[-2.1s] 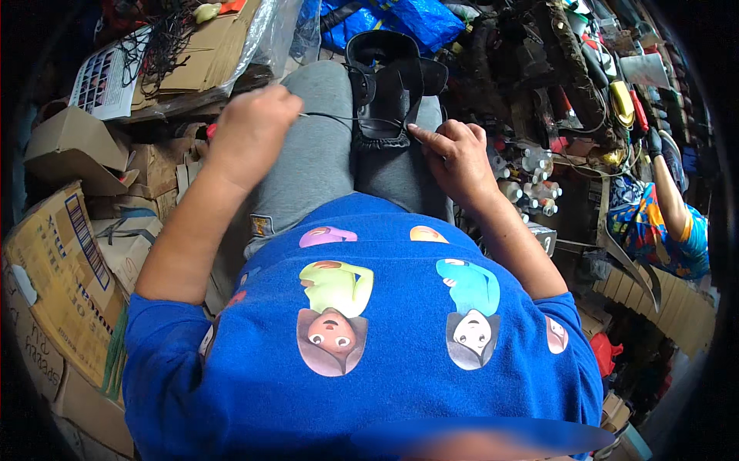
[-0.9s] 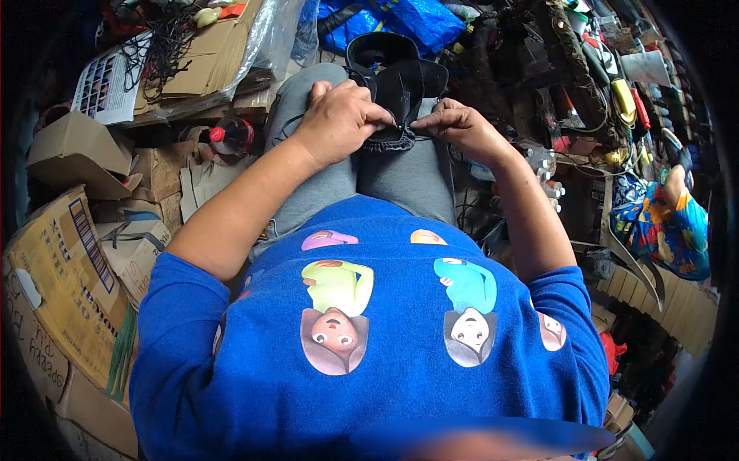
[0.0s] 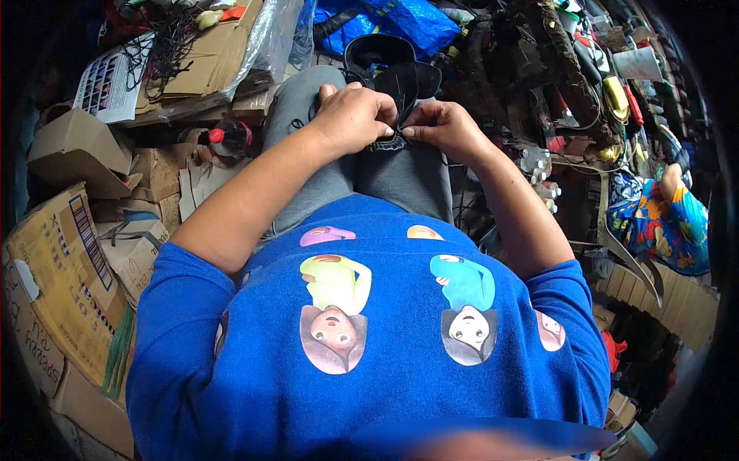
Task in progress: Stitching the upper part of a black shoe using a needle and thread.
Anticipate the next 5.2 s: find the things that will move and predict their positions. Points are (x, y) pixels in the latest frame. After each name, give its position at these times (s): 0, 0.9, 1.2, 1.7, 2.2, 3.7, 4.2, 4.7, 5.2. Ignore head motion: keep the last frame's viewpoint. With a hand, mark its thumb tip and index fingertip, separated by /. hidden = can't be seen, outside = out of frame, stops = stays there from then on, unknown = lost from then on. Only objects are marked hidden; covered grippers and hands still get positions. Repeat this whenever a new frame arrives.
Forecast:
black leather shoe: (390, 85) (389, 86) (384, 86) (381, 91) (381, 91) (384, 82) (387, 86) (385, 87) (377, 91)
black thread: (398, 130) (425, 130) (397, 125) (404, 120) (381, 121) (405, 130) (402, 127) (399, 125) (409, 124)
metal sewing needle: hidden hidden hidden (465, 88) (515, 144) (406, 128) (424, 124) (439, 122) (453, 120)
left hand: (388, 132)/(382, 124) (378, 127)/(384, 124) (368, 126)/(378, 123) (320, 107)/(319, 105) (165, 130)/(162, 123) (387, 126)/(403, 121) (383, 128)/(403, 123) (388, 106)/(395, 83) (339, 52)/(346, 88)
right hand: (408, 132)/(406, 125) (451, 116)/(453, 109) (418, 130)/(414, 125) (483, 88)/(475, 88) (522, 163)/(517, 155) (420, 141)/(414, 130) (420, 134)/(413, 133) (410, 130)/(407, 124) (451, 132)/(449, 131)

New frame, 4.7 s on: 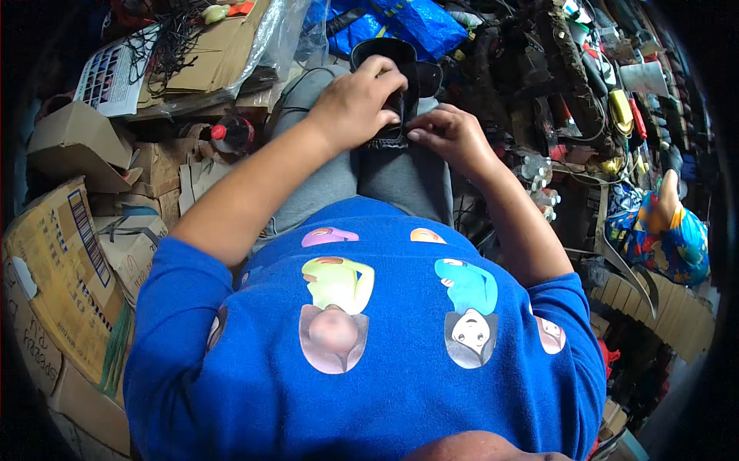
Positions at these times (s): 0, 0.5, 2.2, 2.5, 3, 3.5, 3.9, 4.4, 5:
black thread: (404, 129) (415, 129) (422, 136) (419, 139) (418, 137) (418, 133) (418, 131) (411, 127) (390, 122)
metal sewing needle: (445, 127) (459, 125) (425, 125) (417, 128) (416, 128) (414, 125) (413, 124) (408, 122) (404, 123)
left hand: (395, 110)/(402, 87) (348, 54)/(354, 92) (404, 101)/(413, 71) (407, 112)/(407, 102) (397, 111)/(407, 109) (399, 116)/(412, 109) (396, 119)/(410, 110) (393, 115)/(407, 108) (347, 125)/(361, 116)
right hand: (415, 135)/(413, 128) (457, 138)/(454, 136) (449, 143)/(434, 126) (445, 146)/(430, 128) (444, 144)/(429, 129) (438, 137)/(422, 124) (431, 136)/(420, 124) (417, 132)/(411, 121) (433, 141)/(416, 125)

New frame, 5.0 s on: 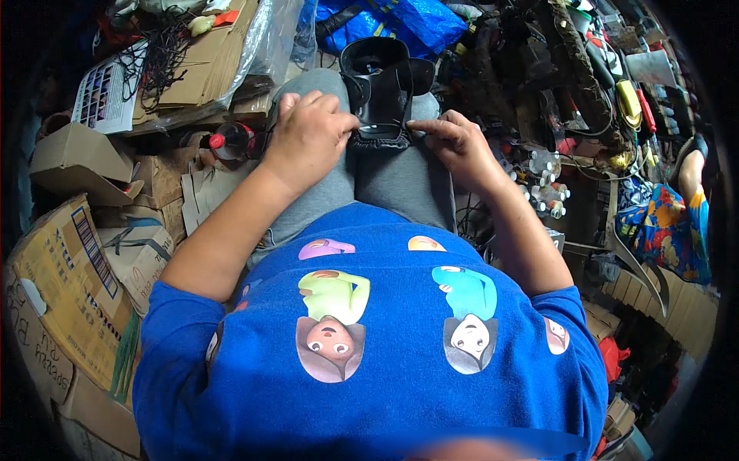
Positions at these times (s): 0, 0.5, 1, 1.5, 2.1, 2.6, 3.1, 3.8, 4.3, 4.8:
black thread: (387, 124) (403, 127) (403, 128) (402, 126) (412, 126) (422, 127) (397, 124) (390, 121) (427, 121) (416, 124)
metal sewing needle: (366, 126) (391, 120) (393, 121) (393, 121) hidden hidden hidden (460, 144) (436, 131) (411, 118)
metal sewing needle: (402, 124) (404, 123) (403, 125) (402, 120) (382, 122) hidden hidden hidden hidden hidden
left hand: (342, 130)/(355, 120) (364, 122)/(379, 115) (367, 125)/(379, 121) (374, 123)/(377, 114) (365, 124)/(361, 120) (378, 125)/(384, 120) (368, 126)/(376, 121) (225, 104)/(241, 85) (398, 119)/(403, 86) (399, 118)/(395, 110)
right hand: (432, 142)/(414, 126) (430, 131)/(412, 121) (427, 135)/(410, 125) (417, 137)/(407, 121) (426, 129)/(430, 126) (460, 120)/(465, 117) (426, 128)/(420, 123) (475, 150)/(472, 144) (434, 114)/(429, 107) (424, 123)/(420, 115)

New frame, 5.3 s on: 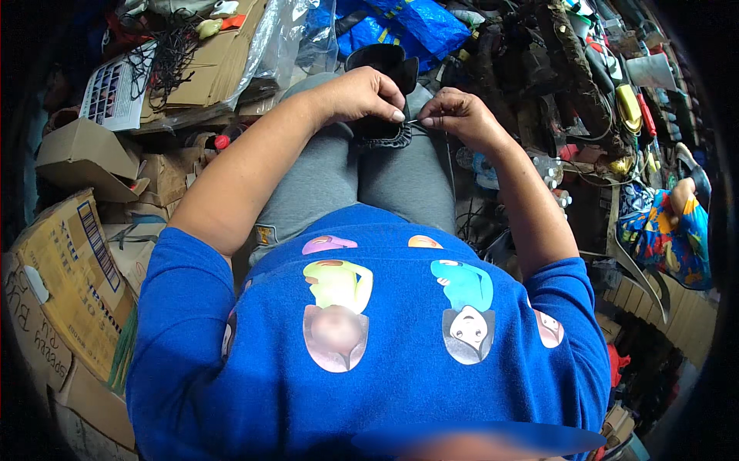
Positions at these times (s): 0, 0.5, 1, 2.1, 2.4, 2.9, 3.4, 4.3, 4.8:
black thread: (417, 128) (412, 129) (408, 130) (389, 123) (421, 125) (407, 121) (431, 128) (411, 150) (431, 167)
metal sewing needle: (413, 121) (409, 125) hidden hidden hidden hidden hidden hidden (433, 141)
left hand: (400, 122)/(397, 115) (399, 123)/(400, 116) (387, 129)/(405, 125) (315, 146)/(307, 138) (342, 49)/(344, 89) (301, 50)/(300, 51) (409, 103)/(384, 84) (416, 132)/(414, 114) (408, 133)/(405, 109)
right hand: (425, 125)/(422, 120) (423, 134)/(416, 122) (432, 140)/(419, 137) (547, 112)/(529, 105) (447, 136)/(452, 143) (513, 133)/(483, 129) (500, 145)/(473, 144) (423, 166)/(428, 161) (456, 163)/(446, 147)

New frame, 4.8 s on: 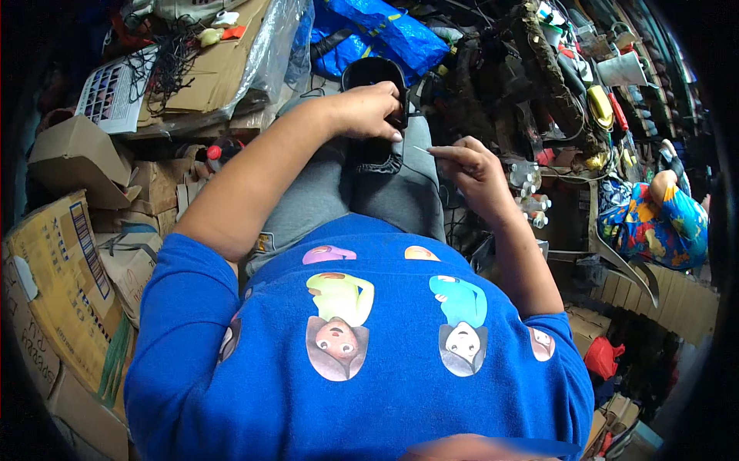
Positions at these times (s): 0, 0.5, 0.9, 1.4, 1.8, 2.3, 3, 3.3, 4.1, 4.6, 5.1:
black thread: (419, 173) (409, 166) (407, 160) (405, 160) (406, 161) (403, 158) (411, 160) (412, 161) (382, 144) (400, 157) (402, 158)
metal sewing needle: (420, 149) (404, 151) (402, 149) (400, 149) (402, 151) (399, 147) stops
left hand: (396, 143)/(392, 121) (391, 141)/(396, 132) (389, 137)/(399, 133) (381, 137)/(396, 135) (380, 140)/(395, 135) (382, 139)/(398, 136) (382, 142)/(398, 130) (384, 143)/(397, 130) (344, 144)/(358, 136) (353, 142)/(373, 138) (359, 141)/(376, 138)
right hand: (442, 168)/(432, 153) (429, 167)/(414, 152) (426, 164)/(414, 149) (424, 164)/(410, 148) (423, 166)/(409, 150) (421, 160)/(408, 149) (414, 152)/(404, 144) (414, 153)/(406, 145) (421, 164)/(403, 149) (417, 152)/(401, 145) (414, 155)/(398, 146)

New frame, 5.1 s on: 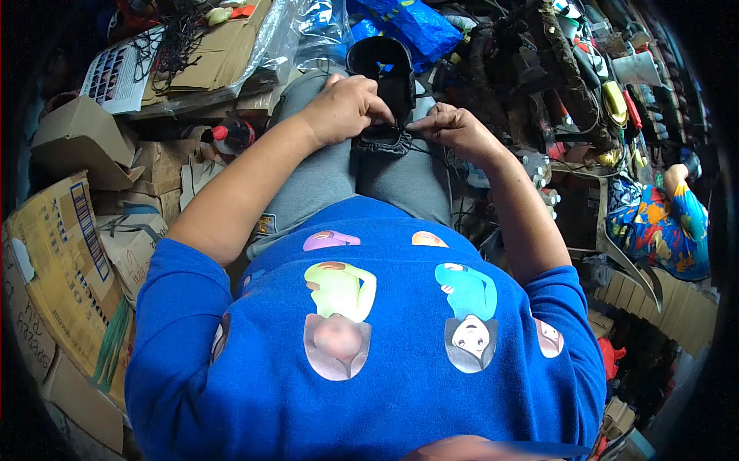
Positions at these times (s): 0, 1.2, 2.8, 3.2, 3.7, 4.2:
black thread: (413, 141) (412, 142) (419, 141) (426, 131) (372, 125) (386, 122)
left hand: (369, 121)/(386, 119) (374, 120)/(393, 122) (382, 127)/(383, 123) (386, 125)/(387, 121) (302, 130)/(308, 123) (287, 65)/(300, 68)
right hand: (425, 138)/(409, 128) (426, 144)/(409, 129) (437, 152)/(439, 144) (450, 111)/(455, 105) (447, 137)/(445, 135) (441, 136)/(438, 140)

